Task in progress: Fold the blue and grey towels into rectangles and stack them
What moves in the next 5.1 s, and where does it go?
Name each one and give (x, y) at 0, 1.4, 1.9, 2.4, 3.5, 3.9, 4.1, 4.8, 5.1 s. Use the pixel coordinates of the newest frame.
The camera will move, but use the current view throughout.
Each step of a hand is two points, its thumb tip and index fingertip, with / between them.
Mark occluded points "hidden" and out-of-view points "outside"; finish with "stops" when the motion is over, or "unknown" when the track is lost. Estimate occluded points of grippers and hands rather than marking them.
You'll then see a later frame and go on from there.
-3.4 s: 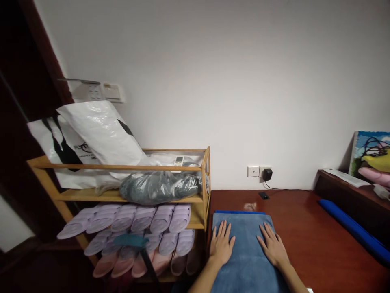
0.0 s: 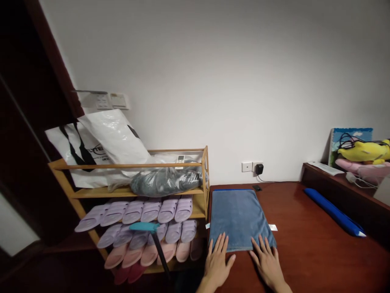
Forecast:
grey towel layered on a blue towel: (238, 217) (238, 206) stops
bright blue towel: (333, 211) (333, 211) (333, 211) (320, 248) (266, 275) (250, 254) (248, 255) (252, 263) (247, 261)
left hand: (234, 256)/(229, 236) (227, 234)/(227, 218) (227, 234)/(226, 218) (224, 233)/(225, 220) (231, 287)/(242, 273) (235, 232)/(242, 229) (231, 251)/(238, 235) (237, 280)/(244, 264) outside/(242, 270)

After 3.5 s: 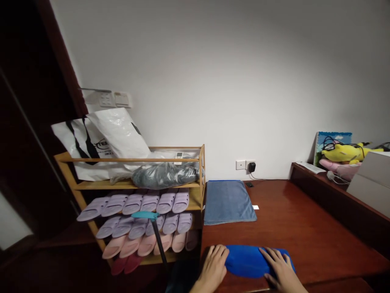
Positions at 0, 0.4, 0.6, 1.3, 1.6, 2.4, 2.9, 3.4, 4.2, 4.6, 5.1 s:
bright blue towel: (253, 261) (240, 244) (238, 244) (241, 250) (236, 249) (248, 254) (254, 261) (242, 255) (256, 260) stops
left hand: (220, 264)/(231, 253) (226, 220)/(233, 218) (222, 236)/(229, 223) (226, 258)/(233, 246) (230, 278)/(231, 252) (247, 287)/(243, 255) outside/(234, 263) (233, 267)/(231, 246) (226, 269)/(225, 247) (222, 273)/(222, 250) (218, 274)/(219, 251)
right hand: (267, 273)/(261, 249) (251, 264)/(249, 252) (249, 258)/(249, 254) (233, 278)/(227, 268) (246, 265)/(239, 248) (242, 262)/(242, 245) (293, 255)/(291, 243) (244, 261)/(245, 243) (315, 257)/(308, 245) (260, 255)/(259, 239) (317, 272)/(305, 261)

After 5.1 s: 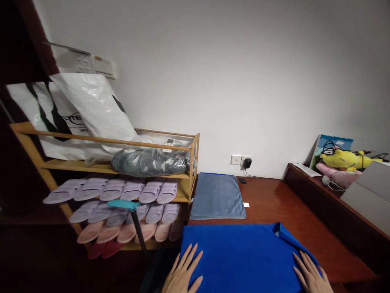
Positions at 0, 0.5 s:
left hand: (199, 275)/(203, 251) (186, 254)/(190, 241)

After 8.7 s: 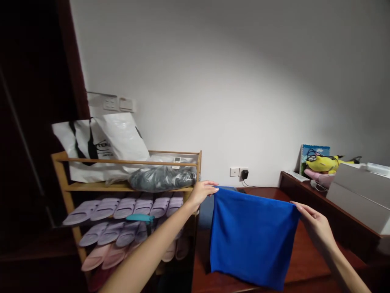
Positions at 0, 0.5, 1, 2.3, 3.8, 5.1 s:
bright blue towel: (251, 238) (240, 230) (242, 235) (242, 248) (226, 234) (228, 239)
left hand: (220, 190)/(219, 186) (207, 192)/(207, 192) (207, 196)/(205, 192) (196, 219)/(194, 215) (211, 208)/(212, 204) (221, 280)/(225, 259)
right hand: (297, 206)/(290, 202) (284, 207)/(281, 203) (288, 199)/(284, 198) (302, 215)/(304, 214) (238, 210)/(239, 204) (258, 262)/(254, 248)

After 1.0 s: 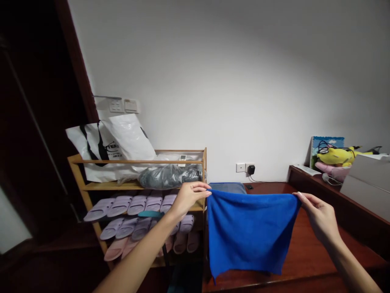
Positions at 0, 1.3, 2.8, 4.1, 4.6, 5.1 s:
bright blue towel: (250, 232) (250, 246) (235, 229) (237, 234) (238, 238) (234, 229)
left hand: (213, 193)/(211, 189) (201, 217)/(200, 212) (218, 204)/(219, 200) (231, 274)/(234, 253) (229, 275)/(233, 253) (224, 223)/(220, 212)
right hand: (299, 195)/(294, 194) (315, 212)/(316, 211) (245, 205)/(246, 199) (267, 257)/(263, 243) (269, 253)/(267, 238) (245, 222)/(247, 212)

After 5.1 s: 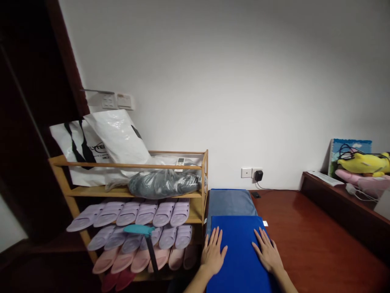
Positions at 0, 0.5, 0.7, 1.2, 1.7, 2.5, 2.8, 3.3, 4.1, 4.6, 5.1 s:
grey towel layered on a blue towel: (232, 203) (232, 203) (237, 214) (238, 237) (241, 245) stops
bright blue towel: (239, 252) (241, 260) (245, 270) (248, 288) (244, 275) outside outside (252, 276) (240, 243) stops
left hand: (226, 244)/(222, 228) (227, 253)/(223, 234) (228, 269)/(224, 246) outside/(225, 282) (219, 271)/(222, 256) outside/(205, 286) (210, 281)/(201, 273) (212, 213)/(206, 213) (219, 204)/(218, 205) (234, 223)/(235, 214) (223, 226)/(221, 215)
right hand: (253, 242)/(255, 229) (256, 254)/(259, 238) (261, 271)/(264, 251) unknown

